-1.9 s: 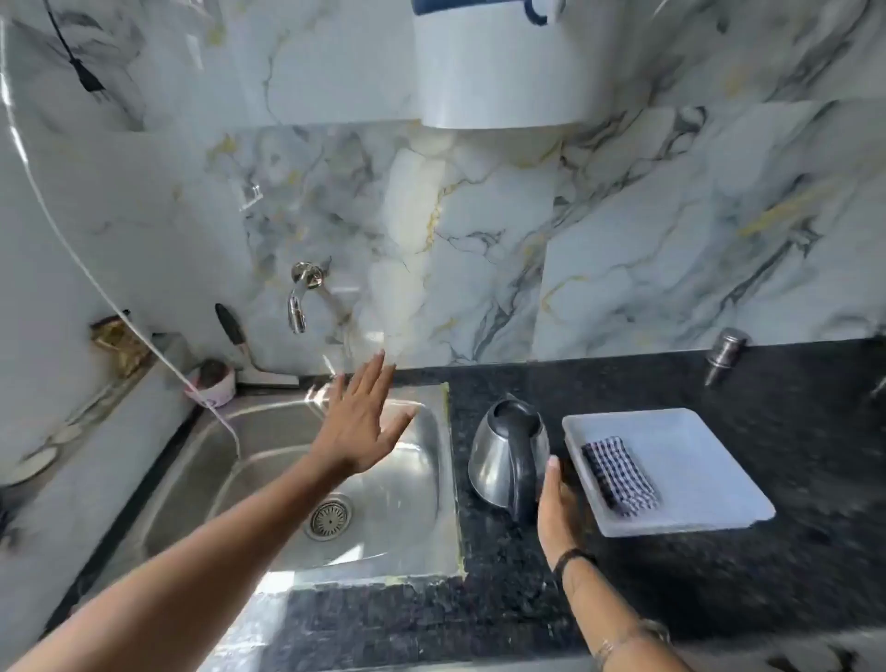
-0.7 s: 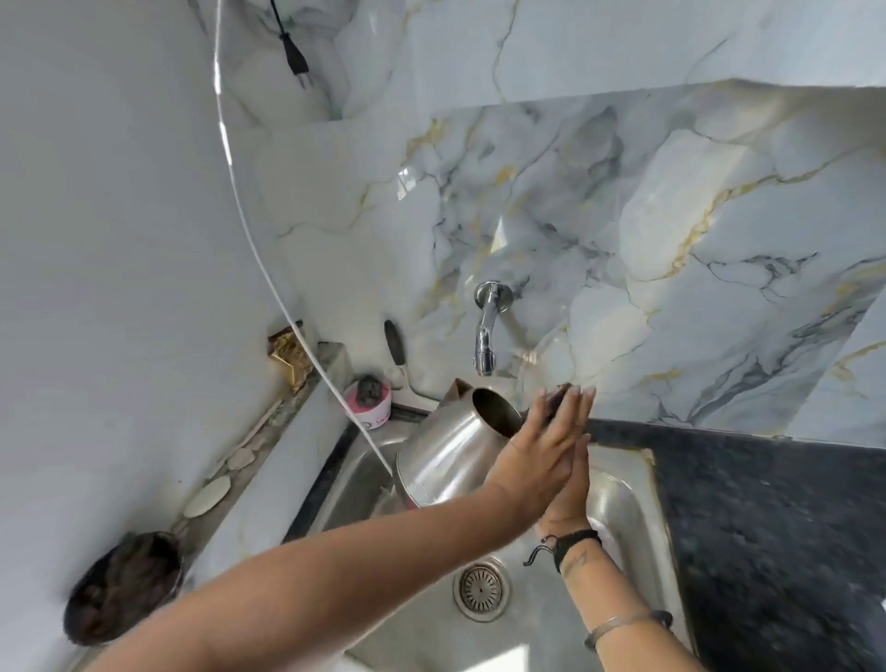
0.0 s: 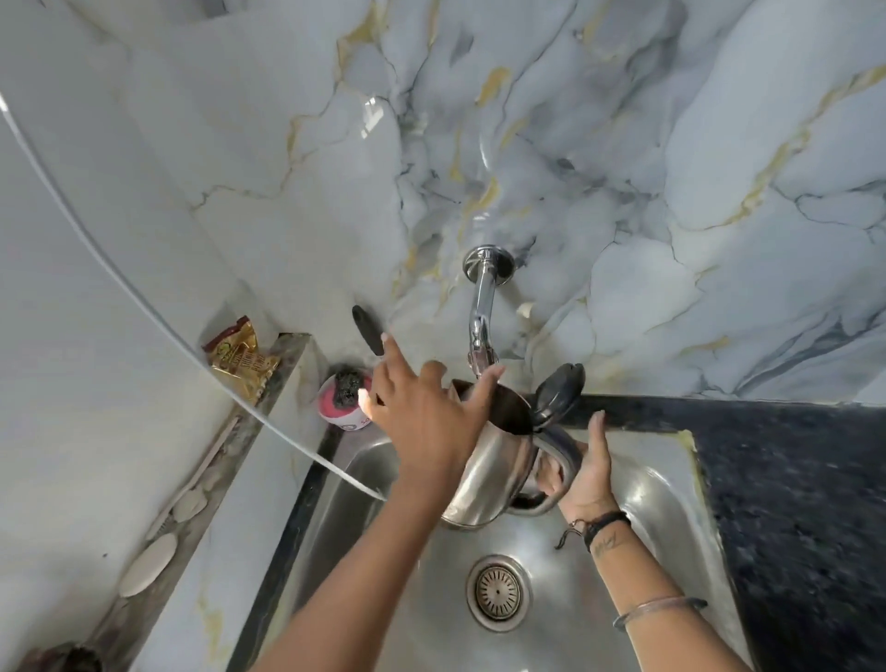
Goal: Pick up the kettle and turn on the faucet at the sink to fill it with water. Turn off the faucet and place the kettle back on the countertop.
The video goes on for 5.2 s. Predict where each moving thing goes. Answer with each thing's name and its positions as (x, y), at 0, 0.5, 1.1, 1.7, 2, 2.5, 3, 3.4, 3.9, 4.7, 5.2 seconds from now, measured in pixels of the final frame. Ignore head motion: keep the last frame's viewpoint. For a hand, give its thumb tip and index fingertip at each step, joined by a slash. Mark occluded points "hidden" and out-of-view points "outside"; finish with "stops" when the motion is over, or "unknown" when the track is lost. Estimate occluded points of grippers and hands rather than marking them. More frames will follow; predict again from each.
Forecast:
steel kettle with black handle: (487, 457) (481, 465) (482, 461) (487, 457) (487, 458) (488, 467) (490, 470) (491, 470) (490, 473) (660, 545) outside
left hand: (500, 367)/(451, 379) (498, 368)/(489, 387) (481, 378)/(457, 312) (453, 373)/(413, 307) (445, 377)/(406, 316) (445, 383)/(413, 327) (447, 369)/(430, 325) (479, 348)/(486, 336) (500, 357)/(483, 368) (711, 556)/(676, 452) outside
right hand: (592, 408)/(523, 426) (574, 398)/(546, 456) (582, 397)/(533, 429) (585, 394)/(540, 411) (588, 397)/(539, 427) (591, 405)/(547, 454) (594, 405)/(556, 460) (591, 404)/(545, 451) (586, 410)/(540, 446) (854, 515)/(720, 533) outside

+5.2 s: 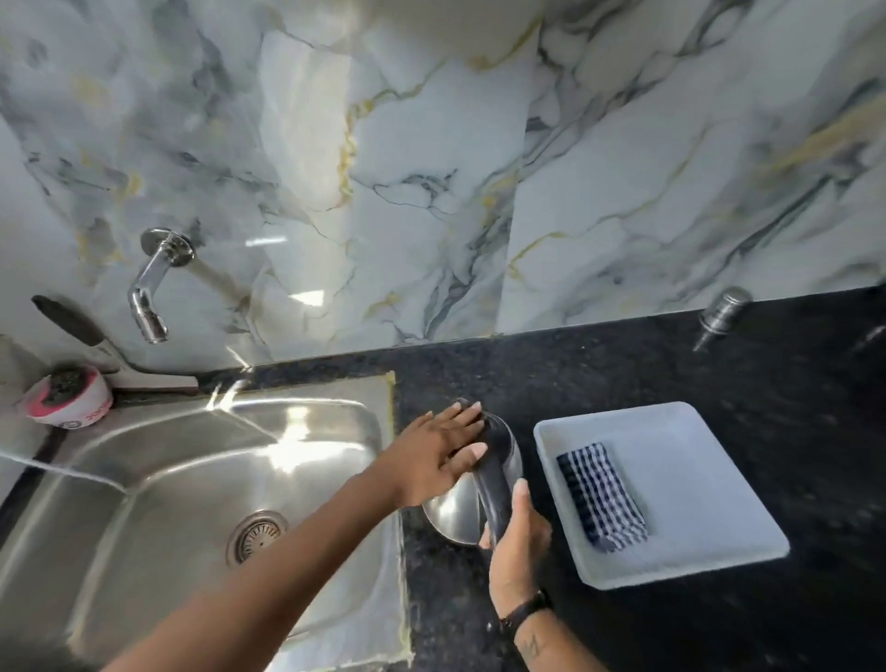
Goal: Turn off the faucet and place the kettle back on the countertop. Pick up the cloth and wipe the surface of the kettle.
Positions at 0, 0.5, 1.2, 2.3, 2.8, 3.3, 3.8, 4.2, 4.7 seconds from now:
steel kettle with black handle: (473, 478) (479, 492) (464, 489) (464, 489) (464, 489) (464, 489) (464, 489) (460, 496) (484, 511)
blue and white checkered cloth: (602, 496) (602, 496) (596, 455) (516, 483) (522, 517) (466, 532) (494, 581) (532, 575) (599, 539)
left hand: (479, 443)/(482, 416) (498, 503)/(478, 428) (485, 483)/(487, 440) (483, 480)/(489, 444) (441, 488)/(489, 444) (438, 499)/(486, 449) (433, 498)/(488, 449) (423, 497)/(506, 464) (540, 503)/(478, 463)
right hand: (519, 475)/(488, 502) (579, 504)/(567, 494) (608, 471)/(599, 441) (474, 560)/(515, 491) (512, 549)/(543, 510) (446, 630)/(438, 548) (476, 627)/(452, 560) (596, 558)/(551, 537) (681, 532)/(612, 503)

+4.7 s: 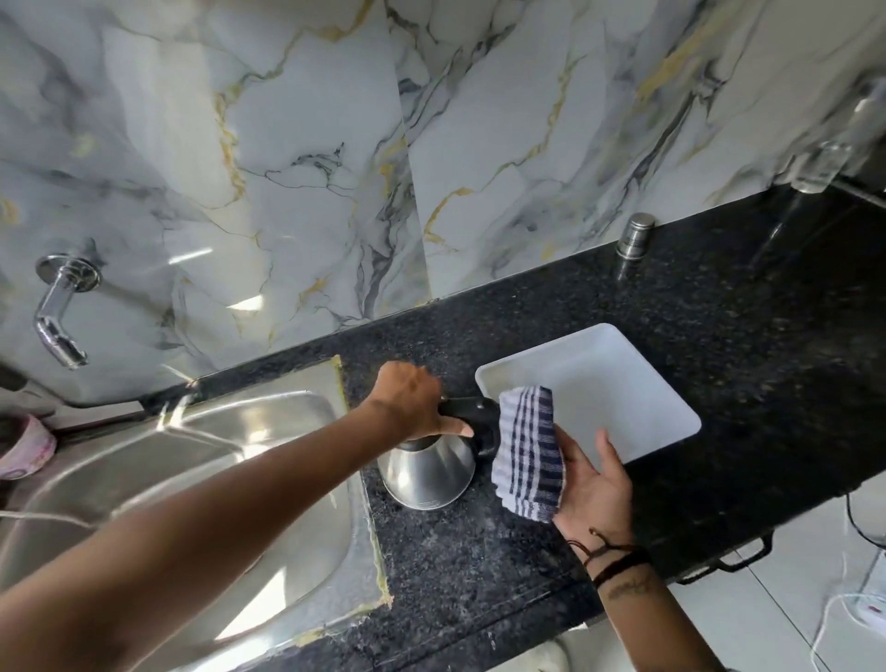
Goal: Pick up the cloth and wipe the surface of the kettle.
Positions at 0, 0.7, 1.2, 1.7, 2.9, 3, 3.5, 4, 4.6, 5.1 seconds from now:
steel kettle with black handle: (429, 454) (427, 456) (424, 452) (423, 445) (416, 434) (416, 434) (412, 439) (424, 429) stops
blue and white checkered cloth: (527, 452) (478, 410) (464, 459) (460, 407) (430, 463) (431, 461) (475, 444) (456, 447) (426, 480) (470, 518)
left hand: (470, 433)/(411, 411) (467, 404)/(406, 409) (450, 375)/(403, 407) (422, 447)/(436, 396) (426, 412)/(439, 395) (425, 406)/(433, 390) (375, 424)/(451, 394) (409, 434)/(440, 359) (406, 435)/(441, 361) (399, 435)/(442, 367)
right hand: (591, 427)/(533, 418) (468, 435)/(486, 394) (471, 437)/(489, 417) (449, 439)/(464, 403) (438, 454)/(467, 439) (438, 456)/(468, 437) (490, 426)/(484, 415) (469, 431)/(472, 412) (454, 461)/(450, 451) (503, 496)/(486, 491)

